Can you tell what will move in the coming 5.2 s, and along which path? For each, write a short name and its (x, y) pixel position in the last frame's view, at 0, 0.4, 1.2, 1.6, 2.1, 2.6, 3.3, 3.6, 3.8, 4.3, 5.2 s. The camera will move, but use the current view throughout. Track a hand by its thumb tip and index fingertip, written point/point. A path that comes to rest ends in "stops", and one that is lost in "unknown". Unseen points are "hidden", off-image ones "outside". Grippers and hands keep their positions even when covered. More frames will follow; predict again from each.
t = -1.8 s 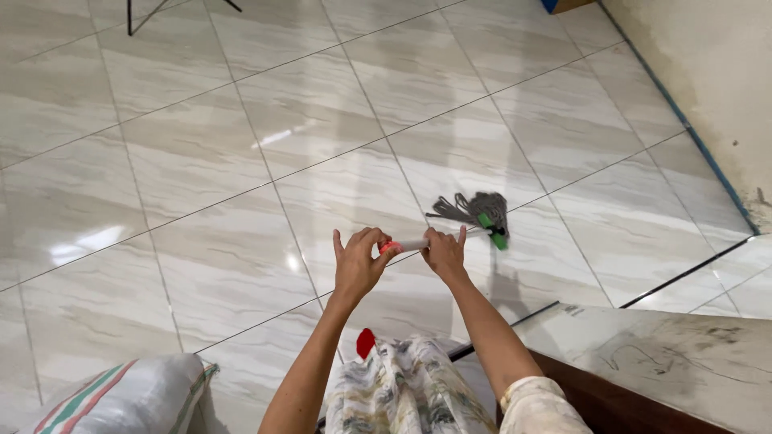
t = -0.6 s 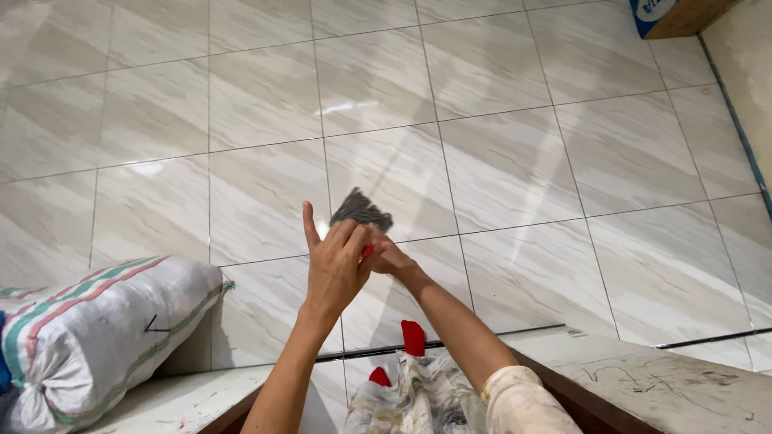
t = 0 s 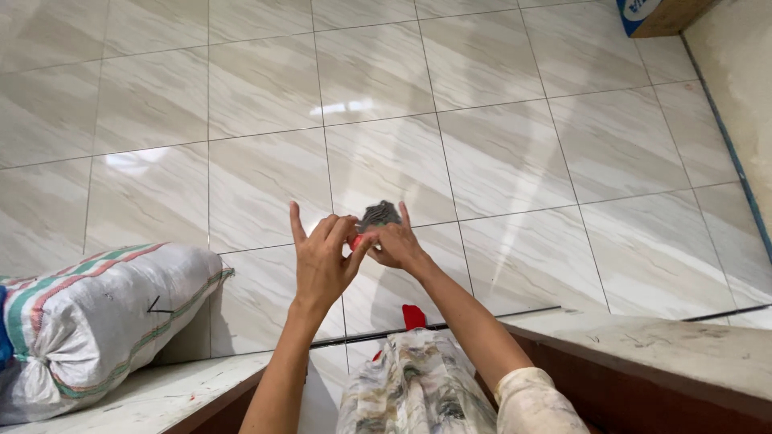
string mop with white handle and red cap: (376, 229) (449, 268) (390, 295) (393, 292) (440, 297) (481, 297) (397, 296) (396, 283) (410, 281) (391, 296) (389, 298)
left hand: (372, 235)/(358, 224) (391, 270)/(375, 267) (410, 297)/(383, 291) (405, 302)/(386, 288) (432, 275)/(412, 270) (432, 286)/(419, 287) (420, 278)/(409, 265) (380, 257)/(370, 252) (386, 253)/(377, 253) (369, 275)/(358, 276) (341, 297)/(329, 295)
right hand: (368, 246)/(367, 242) (417, 270)/(416, 260) (363, 285)/(367, 269) (362, 291)/(362, 270) (425, 292)/(423, 278) (451, 292)/(451, 283) (372, 290)/(370, 273) (379, 272)/(382, 263) (400, 272)/(403, 262) (378, 281)/(386, 267) (382, 294)/(380, 277)

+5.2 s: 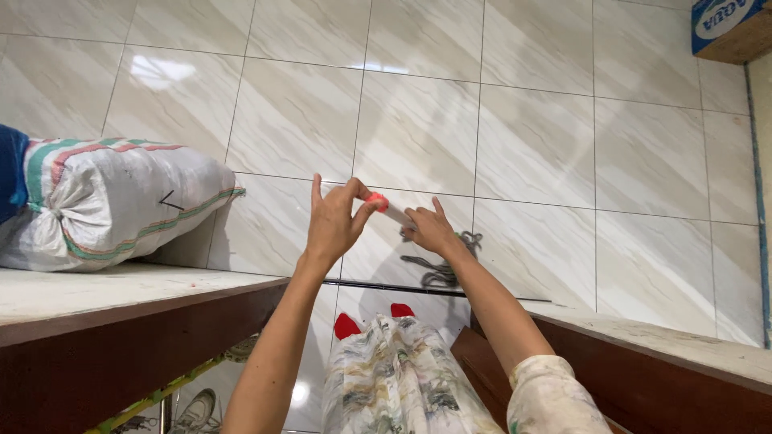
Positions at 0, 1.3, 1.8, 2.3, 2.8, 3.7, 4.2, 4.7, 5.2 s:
string mop with white handle and red cap: (416, 228) (272, 224) (290, 227) (241, 232) (170, 220) (193, 216) (163, 214) (133, 210) (184, 184)
left hand: (382, 202)/(369, 200) (281, 246)/(274, 236) (235, 224)/(229, 210) (145, 234)/(137, 232) (194, 212)/(175, 199) (72, 185)/(65, 194) (118, 193)/(99, 195) (90, 184)/(81, 196) (106, 196)/(93, 196)
right hand: (403, 229)/(404, 214) (285, 240)/(278, 223) (300, 230)/(291, 211) (259, 239)/(255, 226) (205, 229)/(197, 220) (199, 228)/(190, 216) (175, 227)/(166, 223) (157, 216)/(151, 206) (202, 189)/(191, 179)

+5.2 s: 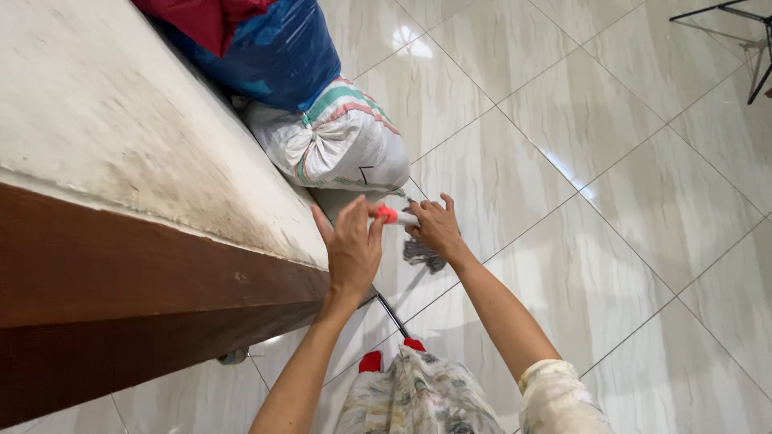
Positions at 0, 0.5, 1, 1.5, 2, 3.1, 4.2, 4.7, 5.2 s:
string mop with white handle and red cap: (413, 222) (382, 208) (364, 211) (368, 216) (368, 216) (368, 216) hidden hidden hidden
left hand: (384, 218)/(377, 211) (358, 242)/(317, 206) (364, 251)/(326, 219) (370, 257)/(339, 223) (378, 285)/(365, 245) (148, 418)/(133, 407) outside outside outside
right hand: (411, 223)/(410, 209) (361, 214)/(367, 204) (356, 227)/(352, 196) (395, 224)/(386, 194) (387, 248)/(378, 217) (188, 406)/(161, 396) (12, 361)/outside (14, 324)/outside (27, 259)/(11, 236)

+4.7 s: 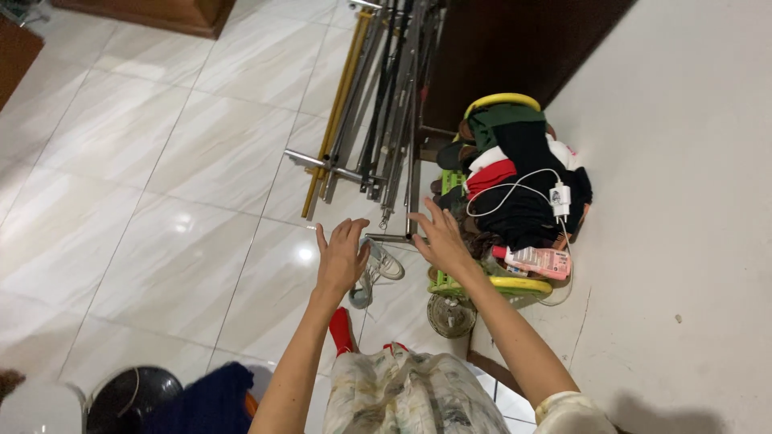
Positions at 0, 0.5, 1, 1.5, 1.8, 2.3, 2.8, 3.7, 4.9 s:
white charger with cable: (558, 199) (558, 199) (558, 199) (558, 199) (549, 195) (580, 212) (576, 229) (542, 217) (554, 222)
left hand: (367, 244)/(366, 223) (402, 195)/(407, 167) (445, 209)/(460, 187) (472, 204)/(484, 183) (475, 203)/(485, 185) (488, 215)/(498, 195) (508, 239)/(518, 237) (526, 232)/(533, 210) (506, 231)/(515, 213)
right hand: (415, 237)/(411, 216) (470, 202)/(481, 178) (529, 233)/(549, 221) (546, 208)/(563, 194) (546, 205)/(562, 192) (571, 225)/(590, 215) (571, 239)/(586, 234) (544, 242)/(562, 236) (533, 249)/(546, 238)

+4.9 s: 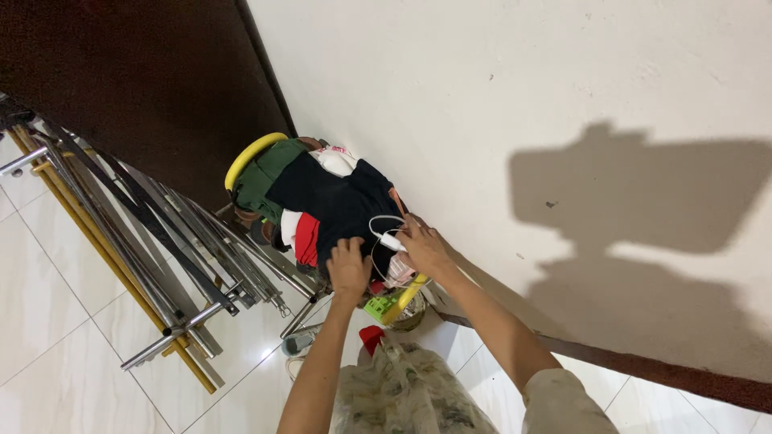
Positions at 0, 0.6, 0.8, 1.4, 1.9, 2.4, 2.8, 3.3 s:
white charger with cable: (391, 241) (397, 237) (394, 237) (390, 244) (386, 246) (380, 258) stops
black garment: (345, 215) (345, 210) (344, 208) (331, 212) (321, 212) (309, 206) (310, 209) (324, 194)
left hand: (369, 259)/(360, 240) (332, 233)/(325, 226) (328, 229)/(322, 224) (302, 198)/(300, 201) (278, 173)/(273, 170) (266, 154)/(264, 151) (269, 186)/(255, 178) (329, 248)/(298, 210)
right hand: (400, 258)/(399, 236) (414, 242)/(405, 226) (406, 251)/(399, 230) (403, 254)/(394, 233) (402, 250)/(394, 236) (347, 242)/(359, 207) (347, 181)/(349, 183) (344, 137)/(345, 147)

